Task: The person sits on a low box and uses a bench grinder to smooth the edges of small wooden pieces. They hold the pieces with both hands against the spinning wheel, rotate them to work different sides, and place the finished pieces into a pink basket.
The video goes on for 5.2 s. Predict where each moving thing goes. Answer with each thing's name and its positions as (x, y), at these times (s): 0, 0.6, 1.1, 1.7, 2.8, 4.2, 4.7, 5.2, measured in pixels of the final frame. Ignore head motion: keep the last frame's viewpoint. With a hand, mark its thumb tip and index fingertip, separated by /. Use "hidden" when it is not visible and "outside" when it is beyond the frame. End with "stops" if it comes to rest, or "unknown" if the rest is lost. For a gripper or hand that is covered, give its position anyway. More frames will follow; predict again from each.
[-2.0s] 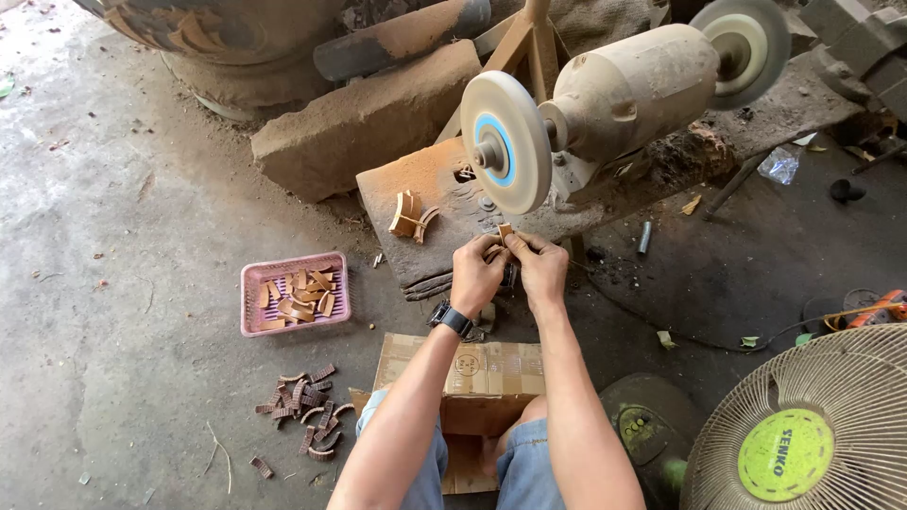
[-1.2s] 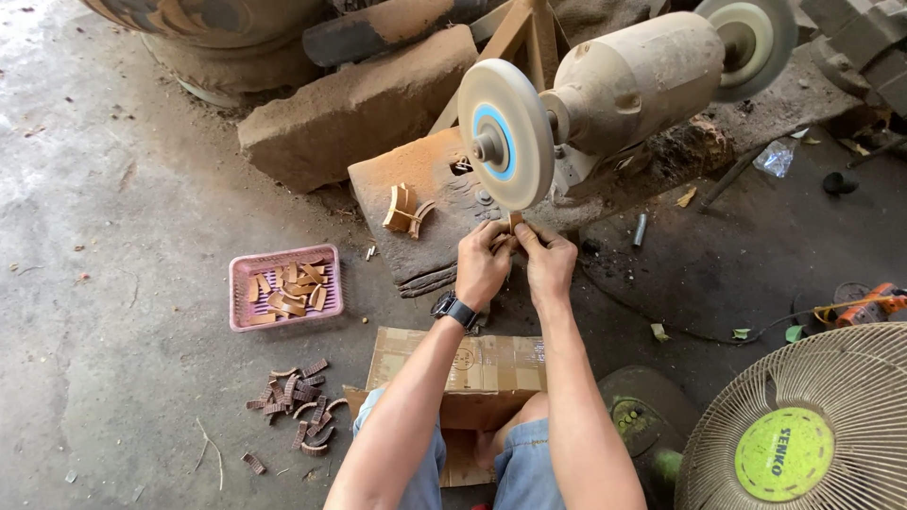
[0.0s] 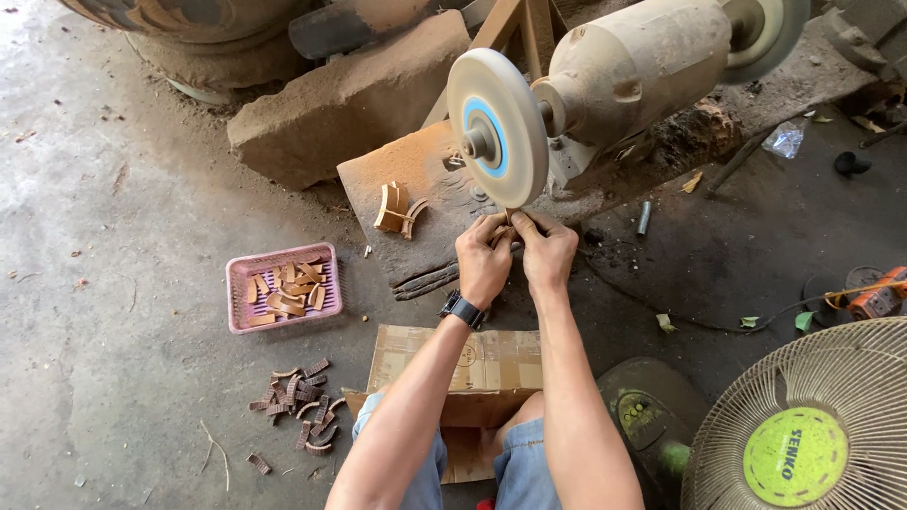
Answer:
small curved wooden piece: (510, 215) (511, 216) (497, 218) (533, 230) (494, 206) (494, 210) (503, 207) (511, 219)
left hand: (509, 230)/(511, 215) (511, 228)/(512, 215) (493, 242)/(494, 229) (490, 237)/(489, 235) (491, 212)/(487, 214) (491, 219)/(485, 219) (498, 222)/(488, 225) (497, 222)/(499, 220)
right hand: (516, 213)/(517, 204) (516, 211)/(516, 204) (498, 222)/(497, 213) (538, 227)/(534, 224) (509, 206)/(509, 198) (504, 222)/(503, 195) (504, 214)/(500, 210) (515, 222)/(517, 214)

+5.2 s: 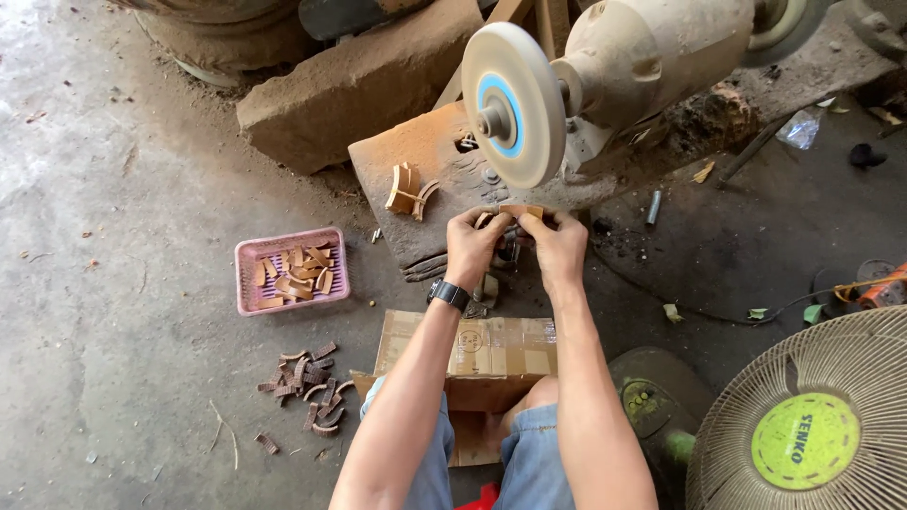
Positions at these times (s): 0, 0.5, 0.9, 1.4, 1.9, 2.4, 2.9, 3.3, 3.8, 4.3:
small curved wooden piece: (520, 211) (501, 195) (498, 202) (501, 202) (507, 202) (507, 197) (538, 221) (520, 222) (559, 209) (544, 212)
small curved wooden piece: hidden hidden hidden hidden hidden hidden (479, 230) (488, 224) (508, 206) (517, 202)
small curved wooden piece: hidden hidden hidden hidden hidden hidden (454, 214) (454, 216) (491, 222) hidden
left hand: (507, 214)/(508, 212) (498, 199)/(495, 202) (494, 213)/(485, 208) (498, 210)/(490, 213) (503, 214)/(494, 217) (506, 205)/(500, 209) (466, 202)/(477, 202) (473, 203)/(473, 202) (517, 223)/(507, 215) (515, 219)/(511, 212)
right hand: (525, 214)/(526, 206) (519, 194)/(518, 187) (516, 202)/(511, 193) (512, 212)/(514, 188) (518, 214)/(518, 191) (518, 213)/(519, 182) (510, 219)/(512, 221) (503, 231)/(501, 226) (537, 204)/(537, 202) (523, 204)/(522, 201)

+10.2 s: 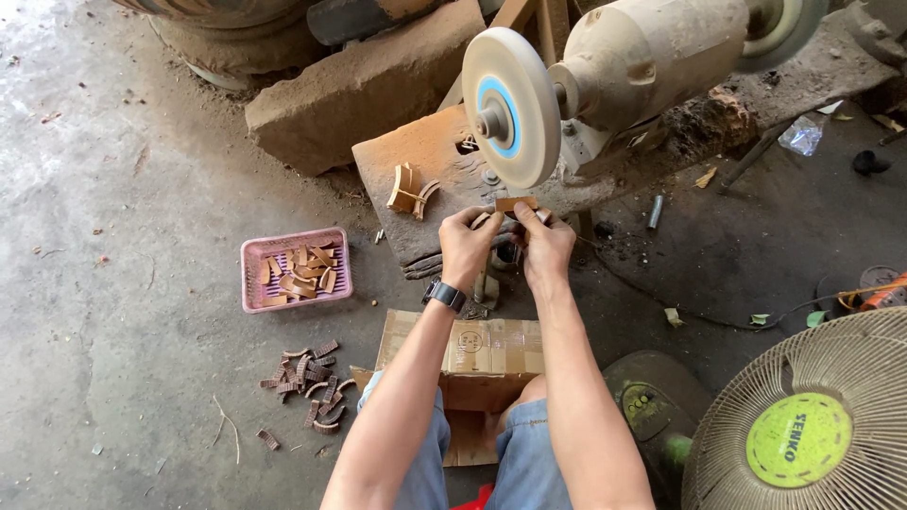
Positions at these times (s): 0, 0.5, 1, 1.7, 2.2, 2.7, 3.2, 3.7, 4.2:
small curved wooden piece: (544, 215) (548, 206) (530, 204) (543, 203) (538, 205) (544, 206) (531, 219) (570, 212) (531, 208)
small curved wooden piece: (514, 205) (505, 197) (501, 196) (509, 201) (504, 202) (507, 207) (508, 212) (532, 198) (495, 201)
left hand: (499, 214)/(494, 208) (499, 196)/(501, 199) (491, 205)/(486, 204) (511, 206)/(501, 214) (508, 203)/(502, 210) (510, 210)/(503, 213) (507, 215)/(501, 204) (520, 200)/(519, 205) (488, 210)/(479, 199)
right hand: (520, 204)/(524, 205) (522, 192)/(527, 207) (508, 198)/(508, 196) (526, 207)/(521, 193) (520, 203)/(517, 194) (525, 207)/(522, 195) (513, 220)/(511, 214) (546, 197)/(548, 190) (507, 199)/(505, 199)

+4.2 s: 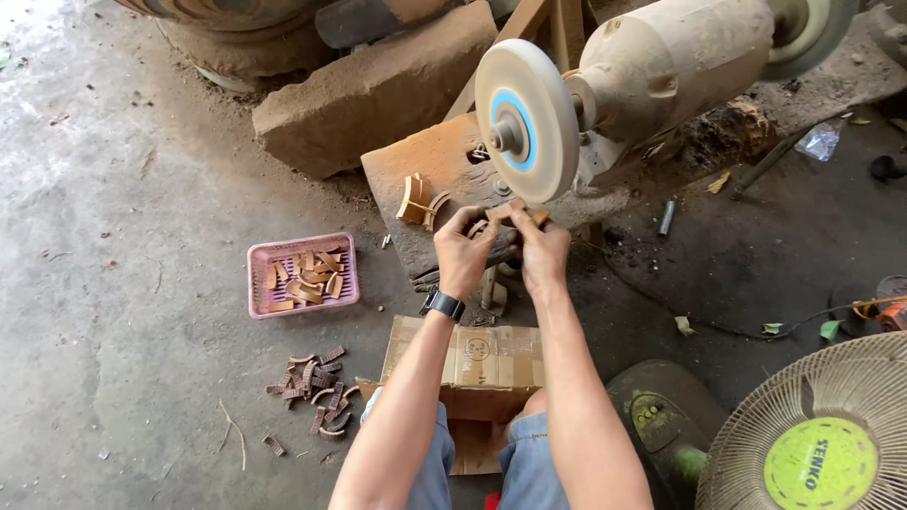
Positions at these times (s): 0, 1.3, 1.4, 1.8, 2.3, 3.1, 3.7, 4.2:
small curved wooden piece: (540, 218) (564, 219) (563, 217) (554, 223) (551, 226) (545, 230) (563, 226) (555, 226)
small curved wooden piece: (503, 211) (524, 215) (525, 213) (523, 215) (533, 213) (533, 228) (559, 221) (550, 222)
small curved wooden piece: hidden (503, 224) (503, 223) (495, 233) (503, 229) (515, 221) (525, 215) (519, 209)
left hand: (497, 221)/(487, 209) (528, 220)/(518, 219) (528, 219)/(518, 222) (517, 231)/(506, 231) (526, 223)/(522, 225) (501, 203)/(519, 239) (528, 234)/(523, 223) (521, 224)/(514, 219)
right hand: (515, 209)/(514, 208) (546, 216)/(539, 210) (545, 215)/(542, 205) (536, 221)/(531, 214) (545, 211)/(545, 208) (514, 232)/(512, 230) (534, 216)/(534, 213) (527, 213)/(527, 205)

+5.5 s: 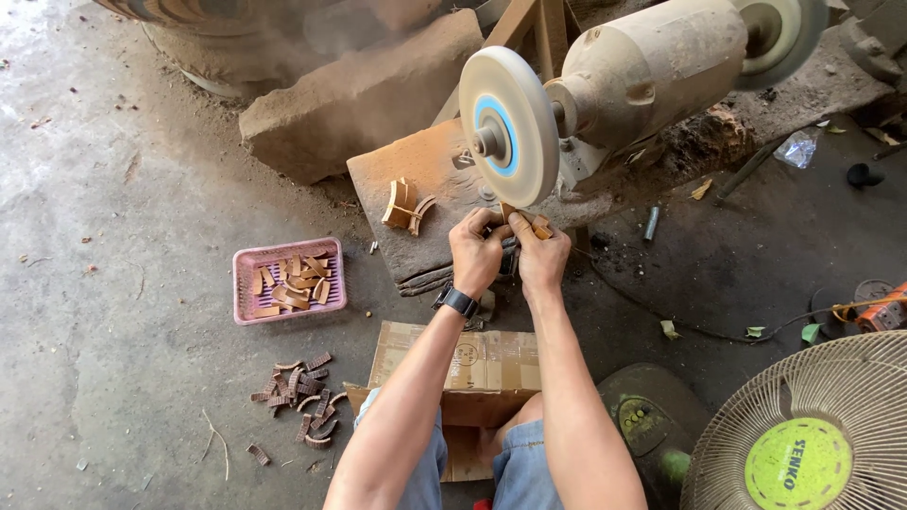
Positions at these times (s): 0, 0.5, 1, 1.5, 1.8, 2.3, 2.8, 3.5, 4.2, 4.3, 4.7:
small curved wooden piece: (537, 224) (542, 227) (543, 228) (538, 227) (538, 227) (544, 228) (527, 227) (538, 223) (556, 222) (540, 219) (542, 218)
right hand: (514, 215)/(515, 210) (517, 218)/(518, 211) (520, 218)/(520, 212) (513, 218)/(514, 212) (512, 217)/(514, 210) (519, 219)/(521, 212) (504, 221)/(504, 217) (511, 216)/(514, 209) (531, 206)/(536, 196) (515, 208)/(521, 199) (519, 217)/(519, 206)

